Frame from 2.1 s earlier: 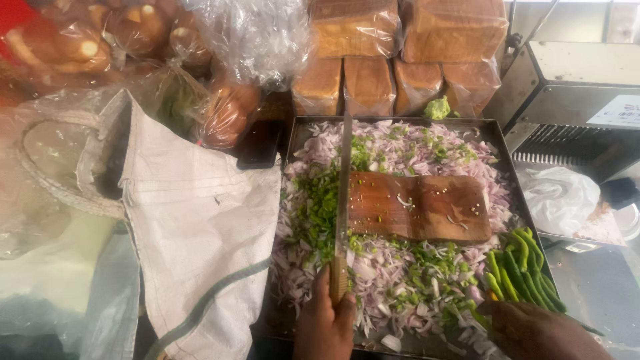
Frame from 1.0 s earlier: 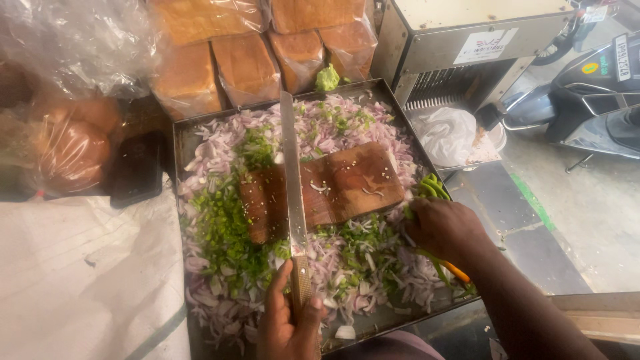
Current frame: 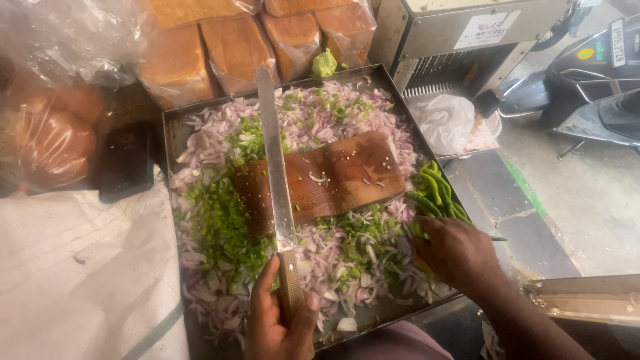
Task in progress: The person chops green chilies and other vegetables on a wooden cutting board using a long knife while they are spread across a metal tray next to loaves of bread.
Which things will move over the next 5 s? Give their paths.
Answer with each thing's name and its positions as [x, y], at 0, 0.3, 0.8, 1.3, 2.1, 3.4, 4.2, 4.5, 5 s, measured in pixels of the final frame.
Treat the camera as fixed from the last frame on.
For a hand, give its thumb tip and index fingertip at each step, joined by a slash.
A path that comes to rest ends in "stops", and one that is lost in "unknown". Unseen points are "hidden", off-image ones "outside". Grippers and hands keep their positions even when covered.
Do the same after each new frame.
long knife with wooden handle: [279, 192] [258, 193] [201, 206] [215, 197] [233, 198] [230, 206] [235, 194] [234, 188] [240, 192]
bunch of green chilies: [424, 234] [442, 205] [278, 186] [266, 175] [263, 173] [260, 182] stops
left hand: [311, 298]/[271, 257] [292, 308]/[251, 266] [255, 306]/[209, 280] [260, 297]/[224, 259] [256, 299]/[224, 261] [249, 304]/[222, 260] [254, 291]/[230, 239] [255, 278]/[228, 226] [269, 281]/[237, 231]
right hand: [413, 238]/[418, 228] [439, 211]/[435, 189] [256, 196]/[230, 170] [269, 196]/[262, 168] [254, 170]/[255, 162] [270, 194]/[265, 179] [273, 194]/[268, 183] stops

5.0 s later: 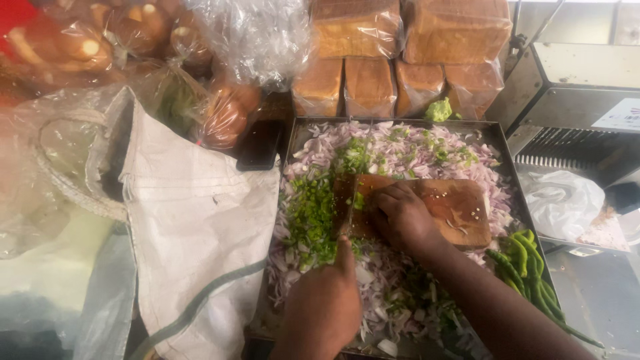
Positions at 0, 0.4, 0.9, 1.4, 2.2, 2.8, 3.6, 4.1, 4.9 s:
left hand: [352, 279]/[339, 230] [343, 280]/[338, 225] [356, 276]/[348, 224] [357, 282]/[348, 232] [356, 291]/[344, 243] [357, 280]/[347, 231] [354, 286]/[346, 241] [354, 279]/[346, 231] [357, 272]/[345, 229]

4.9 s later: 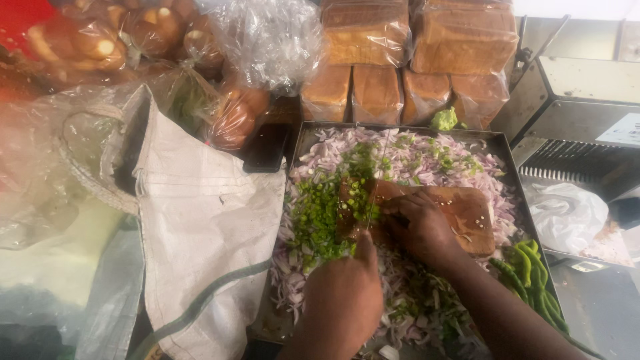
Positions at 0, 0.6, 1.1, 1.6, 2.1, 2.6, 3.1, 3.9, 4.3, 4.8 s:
left hand: [365, 278]/[353, 234] [366, 290]/[358, 242] [368, 277]/[360, 228] [366, 274]/[359, 229] [368, 278]/[357, 233] [360, 297]/[353, 246] [365, 283]/[355, 235] [357, 292]/[351, 241] [364, 278]/[357, 229] [362, 281]/[356, 236]

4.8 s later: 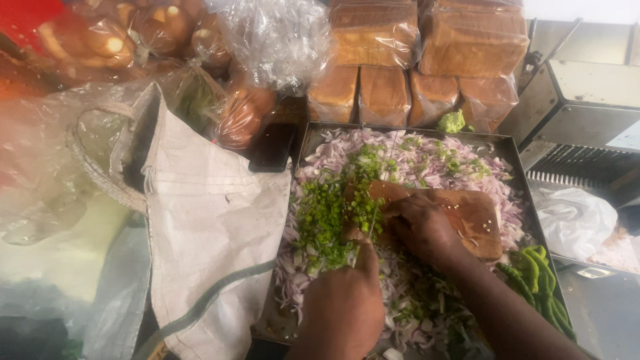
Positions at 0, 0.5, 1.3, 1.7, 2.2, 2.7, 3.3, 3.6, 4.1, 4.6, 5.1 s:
long knife with wooden handle: [377, 209] [379, 206] [375, 202] [376, 209] [386, 204] [384, 204] [385, 208] [387, 211] [408, 218] [356, 220] [390, 220]
left hand: [365, 285]/[360, 239] [366, 288]/[361, 242] [361, 274]/[358, 232] [360, 287]/[359, 237] [376, 287]/[366, 238] [372, 288]/[367, 237] [369, 293]/[367, 241] [371, 295]/[368, 243] [389, 303]/[384, 252] [341, 297]/[335, 251] [368, 295]/[364, 264]
right hand: [389, 221]/[388, 214] [392, 223]/[388, 212] [397, 229]/[398, 220] [396, 224]/[400, 219] [397, 221]/[402, 220] [399, 226]/[407, 222] [398, 223]/[409, 220] [398, 222]/[411, 218] [456, 184]/[466, 176] [605, 256]/[613, 246] [567, 335]/[572, 318]

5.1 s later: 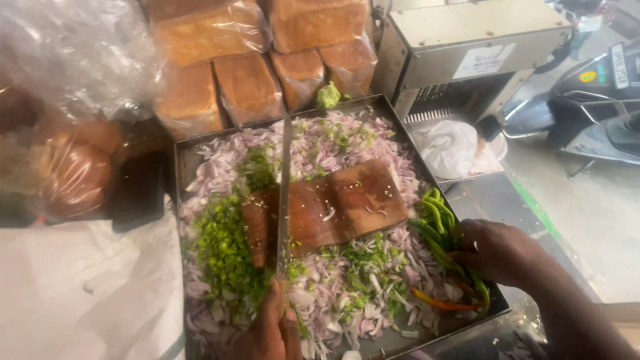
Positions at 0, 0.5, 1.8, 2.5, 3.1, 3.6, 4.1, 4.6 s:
long knife with wooden handle: [284, 220] [281, 216] [282, 215] [219, 238] [224, 235] [224, 237] [218, 236] [219, 233]
bunch of green chilies: [445, 243] [445, 243] [438, 238] [255, 226] [258, 226] [267, 224] [256, 223] [242, 227]
left hand: [290, 309]/[275, 278] [278, 309]/[263, 285] [273, 312]/[260, 282] [238, 348]/[212, 323] outside/[221, 334] [244, 358]/[217, 335] stops
right hand: [457, 257]/[456, 239] [467, 261]/[460, 249] [429, 260]/[424, 225] [267, 237]/[253, 207] [264, 209]/[253, 203] [273, 213]/[263, 205] [283, 240]/[282, 219] [262, 219]/[250, 205]

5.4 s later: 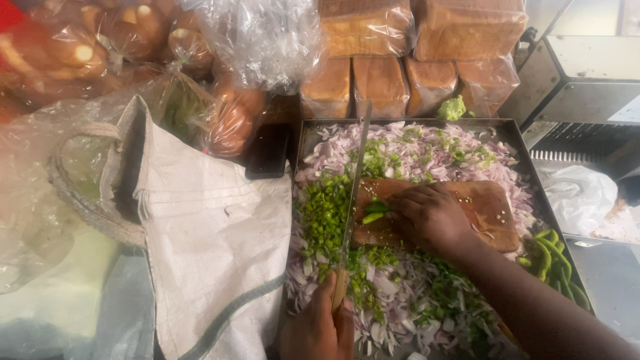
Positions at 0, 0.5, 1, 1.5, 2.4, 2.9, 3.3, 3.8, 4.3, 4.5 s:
long knife with wooden handle: [352, 207] [355, 209] [352, 225] [362, 222] [373, 220] [377, 221] [379, 209] [384, 212] [380, 212] [386, 205]
left hand: [346, 306]/[326, 275] [350, 304]/[334, 269] [352, 308]/[336, 261] [358, 300]/[346, 255] [373, 301]/[359, 255] [375, 315]/[362, 260] [384, 287]/[370, 232] [384, 297]/[374, 242] [378, 303]/[360, 244] [384, 289]/[373, 233]
right hand: [391, 219]/[388, 201] [386, 223]/[379, 201] [386, 220]/[386, 209] [388, 221]/[389, 210] [389, 224]/[389, 213] [394, 224]/[390, 212] [394, 225]/[391, 211] [396, 224]/[396, 212] stops

